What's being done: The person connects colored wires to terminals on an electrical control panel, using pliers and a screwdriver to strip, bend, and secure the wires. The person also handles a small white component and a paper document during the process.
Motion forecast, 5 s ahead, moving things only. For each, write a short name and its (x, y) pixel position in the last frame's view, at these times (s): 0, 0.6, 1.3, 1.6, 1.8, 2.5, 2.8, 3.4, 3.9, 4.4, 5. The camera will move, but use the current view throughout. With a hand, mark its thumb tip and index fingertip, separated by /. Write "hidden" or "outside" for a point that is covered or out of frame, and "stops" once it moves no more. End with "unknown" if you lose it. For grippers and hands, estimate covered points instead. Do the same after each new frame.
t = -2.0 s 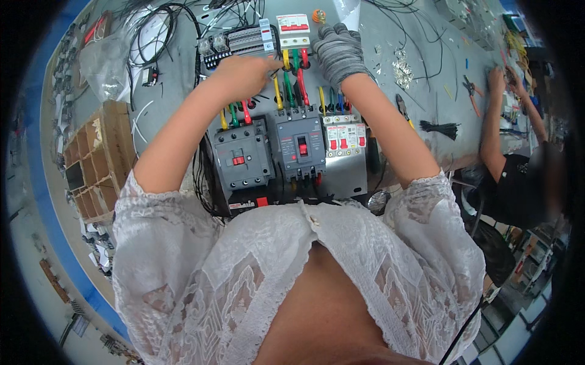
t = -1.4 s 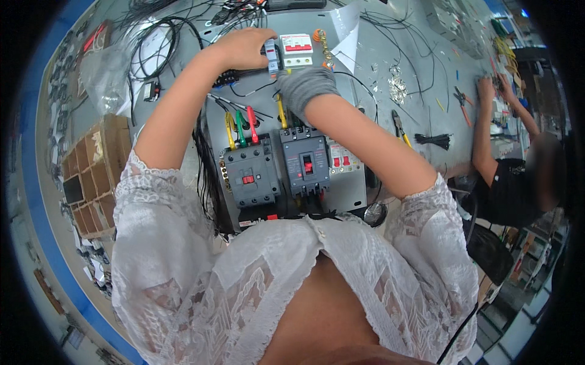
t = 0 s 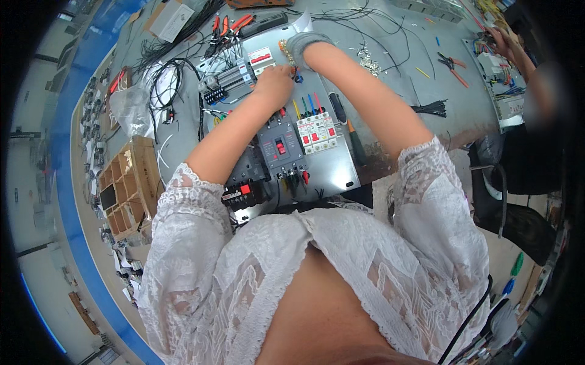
white paper sheet: (303, 23) (303, 23) (303, 23) (303, 23) (303, 23) (303, 23) (303, 23) (300, 41) (298, 42) (297, 25) (293, 27)
black wires with white sleeves: (298, 68) (318, 61) (299, 56) (285, 66) (284, 68) (287, 73) (291, 74) (303, 71) (287, 73) (294, 72) (296, 69)
left hand: (284, 84)/(284, 81) (288, 80)/(289, 74) (275, 58)/(274, 56) (267, 70)/(266, 70) (265, 66)/(265, 66) (277, 50)/(275, 48) (282, 59)/(282, 54) (296, 34)/(290, 29) (306, 28)/(297, 32) (273, 21)/(264, 19) (280, 77)/(280, 70)
right hand: (297, 60)/(299, 53) (320, 52)/(329, 60) (300, 49)/(305, 50) (301, 74)/(302, 68) (298, 75)/(301, 70) (300, 70)/(304, 68) (303, 73)/(308, 68) (303, 75)/(313, 74) (299, 74)/(296, 68) (303, 73)/(304, 70) (304, 72)/(305, 67)

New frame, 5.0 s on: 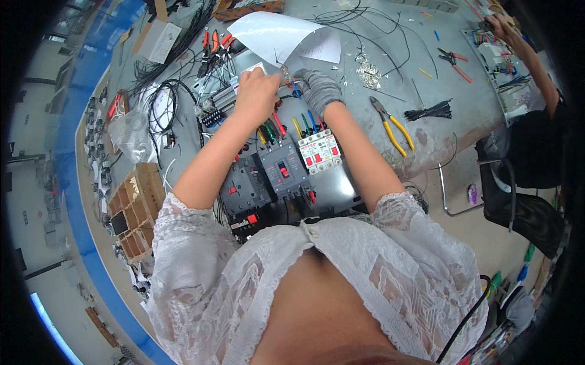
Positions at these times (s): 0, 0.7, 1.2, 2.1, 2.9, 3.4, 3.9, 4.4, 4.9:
white paper sheet: (283, 37) (283, 37) (282, 39) (261, 38) stops
black wires with white sleeves: (292, 82) (298, 85) (326, 91) (319, 68) (317, 76) (308, 75) stops
left hand: (276, 93)/(276, 86) (290, 86)/(292, 76) (248, 22)/(242, 27) (263, 63)/(263, 57) (286, 90)/(288, 89) (283, 91)/(290, 89) (223, 104)/(229, 97) (248, 122)/(257, 102) (243, 119)/(254, 106)
right hand: (301, 84)/(302, 78) (304, 85)/(305, 80) (337, 63)/(335, 62) (337, 30)/(334, 33) (309, 83)/(310, 81) (305, 76)/(310, 75) (312, 76)/(318, 72) (317, 76)/(325, 72) (316, 74)/(322, 69)

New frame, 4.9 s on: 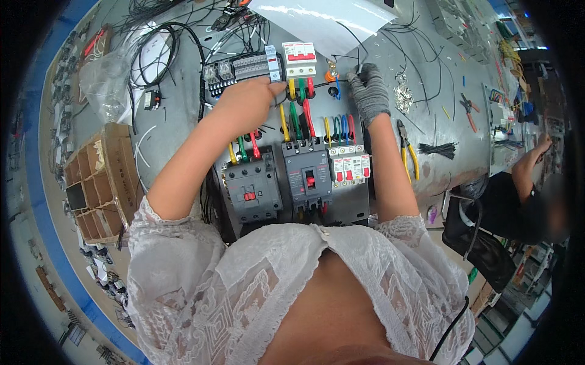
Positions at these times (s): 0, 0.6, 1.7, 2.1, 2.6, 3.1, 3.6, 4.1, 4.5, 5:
black wires with white sleeves: (352, 78) (318, 86) (342, 87) (353, 94) (357, 93) (352, 89) (348, 52) stops
left hand: (262, 100)/(278, 87) (278, 109)/(281, 102) (281, 108)/(287, 102) (275, 117)/(286, 109) (278, 117)/(285, 110) (281, 119)/(285, 111) (250, 53)/(256, 49) (254, 47)/(250, 33) (256, 47)/(249, 33) (256, 42)/(260, 39)
right hand: (352, 74)/(358, 70) (325, 89)/(322, 80) (286, 80)/(297, 85) (290, 81)/(300, 77) (295, 81)/(296, 85) (292, 75)/(294, 83) (289, 47)/(290, 43) (266, 44)/(269, 38) (264, 45)/(268, 40) (267, 27)/(269, 25)

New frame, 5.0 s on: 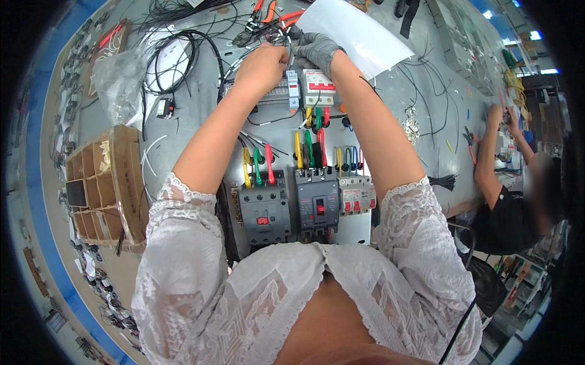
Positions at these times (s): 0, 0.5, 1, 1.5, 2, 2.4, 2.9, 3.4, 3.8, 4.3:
black wires with white sleeves: (370, 87) (370, 87) (370, 87) (346, 102) (327, 114) (368, 109) (366, 125) (364, 128) (361, 126) (347, 119)
left hand: (277, 64)/(281, 60) (282, 69)/(281, 67) (282, 67)/(281, 66) (283, 67)/(281, 66) (283, 61)/(282, 57) (254, 118)/(252, 113) (286, 113)/(277, 94) (283, 115)/(286, 108) (285, 106)/(285, 101) (257, 112)/(248, 92)
right hand: (289, 49)/(290, 47) (288, 46)/(288, 43) (288, 42)/(289, 39) (310, 103)/(309, 90) (318, 101)/(320, 94) (315, 117)/(318, 112) (310, 116)/(316, 99) (307, 112)/(313, 108) (306, 110)/(310, 107) (367, 103)/(363, 97)

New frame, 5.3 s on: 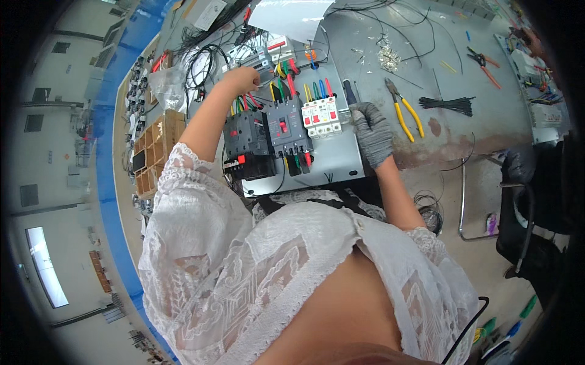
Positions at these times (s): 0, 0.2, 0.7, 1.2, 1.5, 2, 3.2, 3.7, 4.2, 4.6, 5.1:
white paper sheet: (291, 16) (291, 16) (291, 16) (291, 16) (291, 16) (280, 1) (260, 33) stops
black wires with white sleeves: (325, 57) (325, 57) (325, 57) (325, 57) (327, 56) (337, 52) (329, 58) (325, 55) (331, 54) (332, 56) (325, 55)
left hand: (254, 89)/(255, 83) (254, 90)/(252, 85) (258, 90)/(253, 86) (257, 87)/(255, 81) (292, 72)/(295, 64) (310, 27)/(321, 20) (304, 63)/(306, 63) (306, 64)/(307, 64) (323, 72)/(320, 56) (321, 78)/(323, 63) (315, 78)/(324, 63)
right hand: (357, 112)/(354, 109) (363, 115)/(361, 111) (351, 126)/(349, 119) (351, 109)/(351, 104) (332, 64)/(338, 58) (333, 57)/(336, 58) (327, 54)/(328, 53) (324, 58)/(326, 58) (328, 61)/(338, 60) (329, 62)/(334, 61) (328, 61)/(331, 53)

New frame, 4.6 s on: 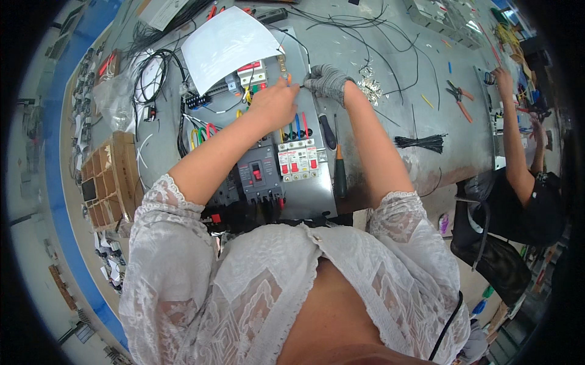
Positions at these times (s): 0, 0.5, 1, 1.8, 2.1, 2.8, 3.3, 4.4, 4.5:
black wires with white sleeves: (306, 79) (298, 77) (301, 78) (294, 75) (299, 76) stops
right hand: (300, 84)/(304, 82) (299, 83)/(304, 73) (310, 86)/(307, 82) (293, 64)/(302, 53) (292, 49)/(298, 44) (295, 50)/(299, 53) (293, 44)/(293, 56) (290, 49)/(295, 58) (290, 49)/(295, 57)

